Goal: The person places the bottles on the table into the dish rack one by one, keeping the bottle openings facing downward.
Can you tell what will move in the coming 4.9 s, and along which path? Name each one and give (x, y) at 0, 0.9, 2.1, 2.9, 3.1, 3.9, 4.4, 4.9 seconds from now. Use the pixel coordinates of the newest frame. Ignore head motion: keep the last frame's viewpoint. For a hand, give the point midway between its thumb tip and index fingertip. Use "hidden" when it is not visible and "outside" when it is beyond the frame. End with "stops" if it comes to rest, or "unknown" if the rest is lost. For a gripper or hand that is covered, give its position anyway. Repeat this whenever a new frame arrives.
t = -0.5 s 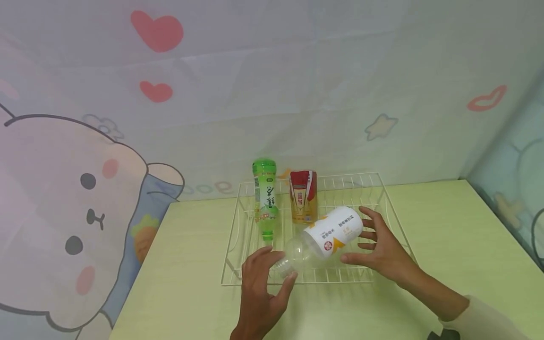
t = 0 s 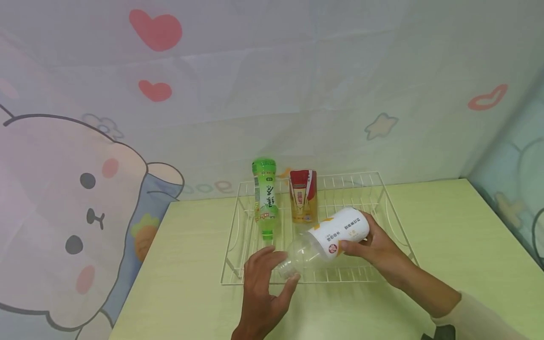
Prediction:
clear bottle with white label: (327, 241) (333, 236) (350, 210) (365, 190) (368, 187) (366, 184) (361, 186) (355, 189)
left hand: (289, 258) (287, 260) (253, 261) (248, 261) (245, 260) stops
right hand: (337, 225) (342, 213) (363, 189) (374, 172) (377, 167) (370, 163) (360, 163) (353, 166)

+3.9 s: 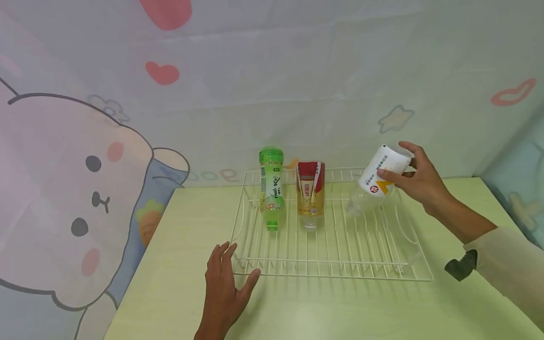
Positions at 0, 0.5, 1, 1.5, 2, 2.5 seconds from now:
clear bottle with white label: (377, 179) (371, 182) (364, 184) (356, 191) stops
right hand: (382, 157) (372, 158) (364, 160) (356, 163) stops

